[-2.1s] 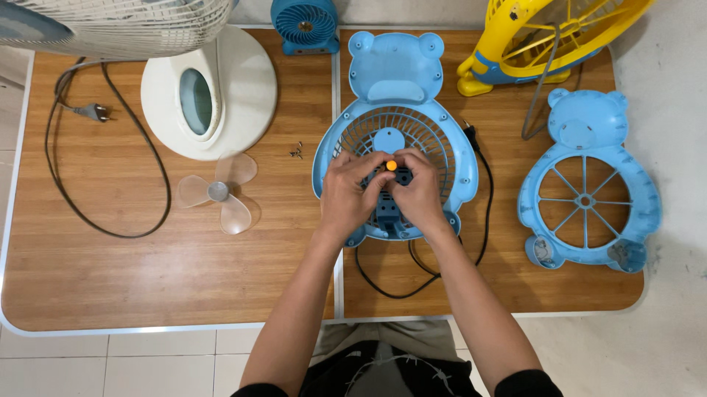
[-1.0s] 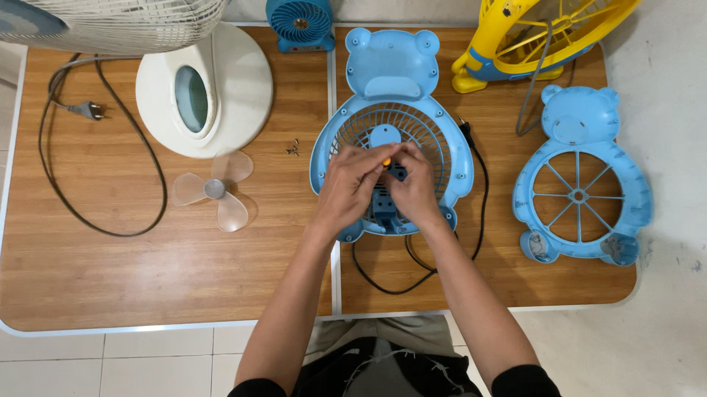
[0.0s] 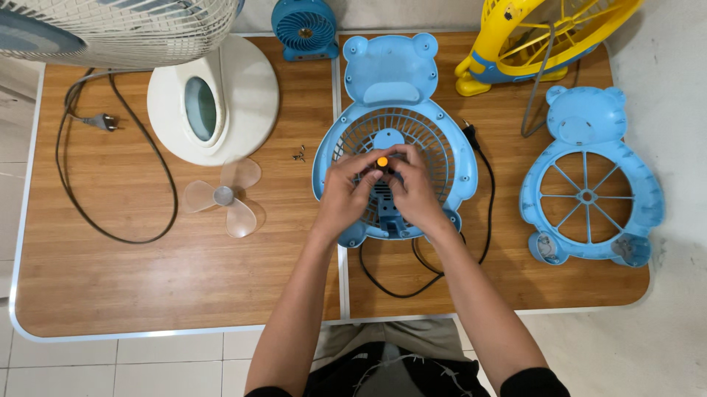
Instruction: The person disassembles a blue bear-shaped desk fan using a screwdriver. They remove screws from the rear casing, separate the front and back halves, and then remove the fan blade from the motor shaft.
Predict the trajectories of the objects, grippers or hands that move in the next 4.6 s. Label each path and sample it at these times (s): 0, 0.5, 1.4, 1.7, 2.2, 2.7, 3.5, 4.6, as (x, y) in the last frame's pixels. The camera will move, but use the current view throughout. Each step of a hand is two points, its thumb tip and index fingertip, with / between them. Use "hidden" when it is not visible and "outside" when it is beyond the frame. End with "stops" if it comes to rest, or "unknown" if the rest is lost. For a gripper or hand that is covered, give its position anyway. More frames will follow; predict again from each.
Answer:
left hand: (381, 174)/(386, 149) (388, 176)/(379, 146) (385, 173)/(391, 144) (388, 175)/(386, 155) (392, 176)/(391, 146) (391, 176)/(388, 149) (391, 178)/(382, 162) (403, 180)/(374, 160)

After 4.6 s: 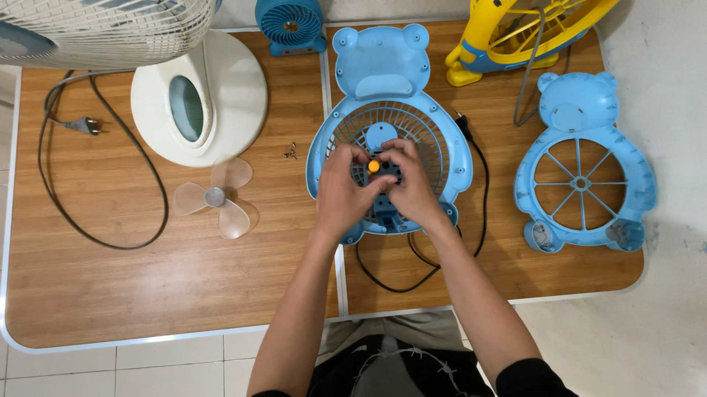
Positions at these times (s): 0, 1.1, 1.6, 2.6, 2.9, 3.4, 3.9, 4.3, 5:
left hand: (395, 177)/(365, 159) (375, 172)/(377, 147) (379, 170)/(368, 152) (379, 173)/(370, 157) (381, 173)/(371, 157) (381, 176)/(368, 159) (378, 177)/(377, 156) (376, 175)/(373, 155) (365, 171)/(359, 153)
right hand: (377, 178)/(376, 163) (381, 172)/(373, 156) (394, 173)/(383, 153) (391, 179)/(384, 159) (394, 179)/(385, 159) (378, 181)/(382, 164) (384, 177)/(376, 161) (402, 175)/(386, 155) (374, 185)/(375, 172)

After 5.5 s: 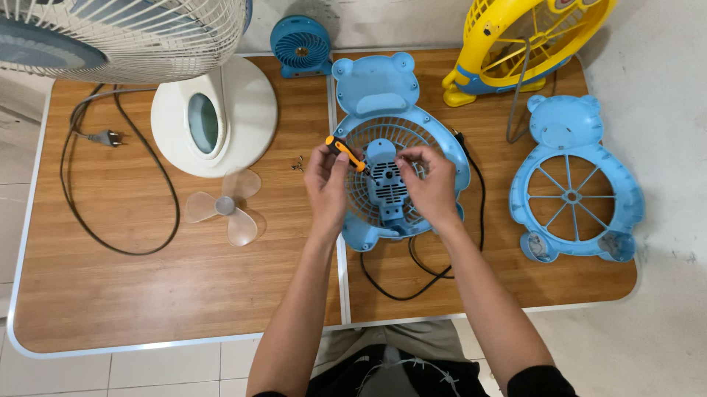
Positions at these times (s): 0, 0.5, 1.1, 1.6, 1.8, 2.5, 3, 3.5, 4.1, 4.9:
orange and black screwdriver: (351, 158) (319, 167) (272, 167) (277, 177) (274, 172) (380, 152) (403, 163) (403, 166) (410, 167) (412, 167)
left hand: (344, 155)/(345, 148) (337, 183)/(327, 147) (284, 178)/(277, 154) (278, 187)/(278, 169) (276, 183)/(274, 163) (383, 166)/(382, 141) (409, 173)/(406, 155) (405, 177)/(411, 154) (409, 176)/(416, 153) (411, 171)/(417, 155)
right hand: (398, 162)/(397, 157) (342, 163)/(339, 133) (304, 159)/(299, 137) (310, 160)/(305, 153) (318, 158)/(311, 153) (424, 166)/(418, 154) (422, 176)/(418, 170) (417, 186)/(411, 182) (414, 179)/(411, 159) (409, 177)/(411, 166)

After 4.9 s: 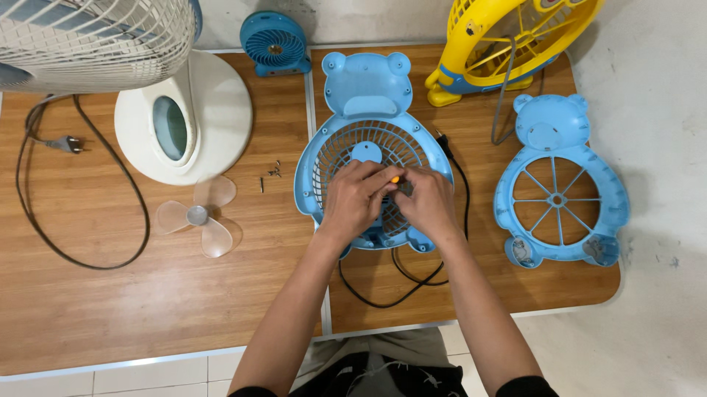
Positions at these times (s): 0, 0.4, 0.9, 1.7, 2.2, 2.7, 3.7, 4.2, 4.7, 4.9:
left hand: (393, 185)/(398, 169) (396, 187)/(393, 164) (394, 183)/(400, 174) (403, 186)/(405, 173) (395, 183)/(405, 164) (406, 191)/(398, 169) (397, 183)/(406, 162) (400, 188)/(398, 166) stops

